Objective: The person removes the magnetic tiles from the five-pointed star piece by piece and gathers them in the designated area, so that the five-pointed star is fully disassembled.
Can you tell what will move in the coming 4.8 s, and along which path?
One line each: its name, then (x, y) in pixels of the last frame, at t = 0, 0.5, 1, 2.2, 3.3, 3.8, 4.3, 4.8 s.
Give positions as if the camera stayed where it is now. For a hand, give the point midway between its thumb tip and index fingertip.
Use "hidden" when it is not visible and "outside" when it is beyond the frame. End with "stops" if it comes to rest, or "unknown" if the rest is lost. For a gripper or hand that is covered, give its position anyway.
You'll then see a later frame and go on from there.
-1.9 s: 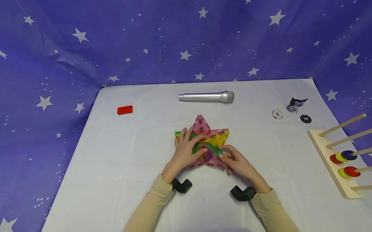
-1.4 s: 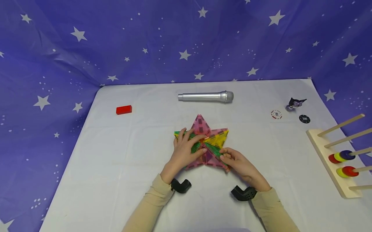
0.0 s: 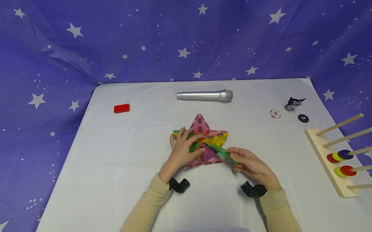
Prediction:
green triangular magnetic tile: (223, 154) (254, 130) (278, 131) stops
pink triangular magnetic tile: (211, 159) (211, 159) (211, 159) (209, 157) (212, 160) (253, 127) (261, 128) (259, 128)
right hand: (228, 156) (258, 136) (281, 133) (215, 160) (214, 163) (256, 132) (267, 129) (262, 134)

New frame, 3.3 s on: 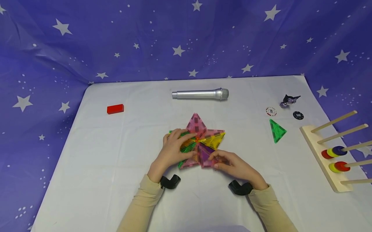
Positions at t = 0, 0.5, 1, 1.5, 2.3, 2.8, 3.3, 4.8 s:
pink triangular magnetic tile: (210, 160) (251, 126) (258, 127) stops
purple triangular magnetic tile: (205, 152) (205, 152) (205, 152) (205, 152) (205, 152) (205, 152) (205, 152) (234, 123)
right hand: (211, 164) (253, 131) (264, 127) (259, 133) (214, 157) (215, 158) (217, 156) (240, 126)

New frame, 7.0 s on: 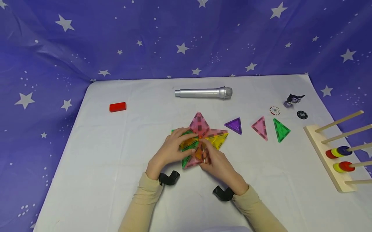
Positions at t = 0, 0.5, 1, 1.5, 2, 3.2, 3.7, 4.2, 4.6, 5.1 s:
pink triangular magnetic tile: (196, 159) (198, 157) (232, 151) (294, 156) (292, 158) stops
green triangular magnetic tile: (188, 153) (188, 153) (188, 153) (188, 153) (188, 153) (189, 154) (189, 154) (191, 155) (191, 155) (188, 163)
left hand: (195, 143) (195, 143) (195, 143) (196, 143) (195, 143) (191, 138) (186, 138) stops
right hand: (199, 153) (203, 154) (238, 150) (302, 159) (304, 163) (192, 151) (188, 159) (190, 159) (191, 160) (191, 167)

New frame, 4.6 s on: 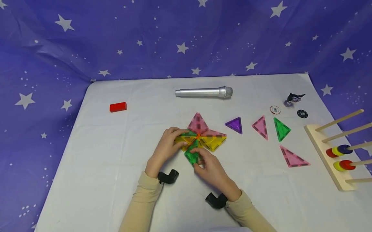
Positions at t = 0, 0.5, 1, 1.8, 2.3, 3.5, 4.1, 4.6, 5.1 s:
green triangular magnetic tile: (192, 155) (189, 163) (259, 151) (265, 155) stops
yellow triangular magnetic tile: (198, 146) (198, 146) (198, 146) (198, 146) (198, 146) (195, 156) (241, 156) (239, 157) (242, 158)
left hand: (186, 138) (187, 137) (187, 138) (187, 138) (187, 138) (187, 138) (187, 138) (185, 138) (175, 137)
right hand: (191, 159) (191, 167) (260, 155) (268, 151) (209, 157) (197, 160) (244, 159) (242, 158) (208, 142)

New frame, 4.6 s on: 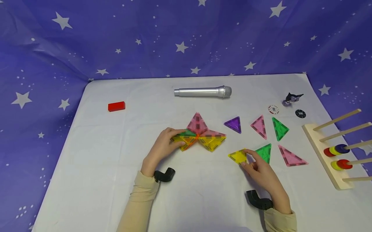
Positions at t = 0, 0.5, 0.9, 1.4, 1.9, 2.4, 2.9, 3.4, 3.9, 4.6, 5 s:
yellow triangular magnetic tile: (185, 141) (185, 141) (181, 143) (182, 144) (181, 146) (175, 136) (171, 120) stops
left hand: (184, 138) (174, 136) (176, 142) (177, 143) (176, 145) (169, 136) (165, 120) (169, 129) (175, 140) (177, 140) (174, 138)
right hand: (241, 157) (207, 141) (195, 138) stops

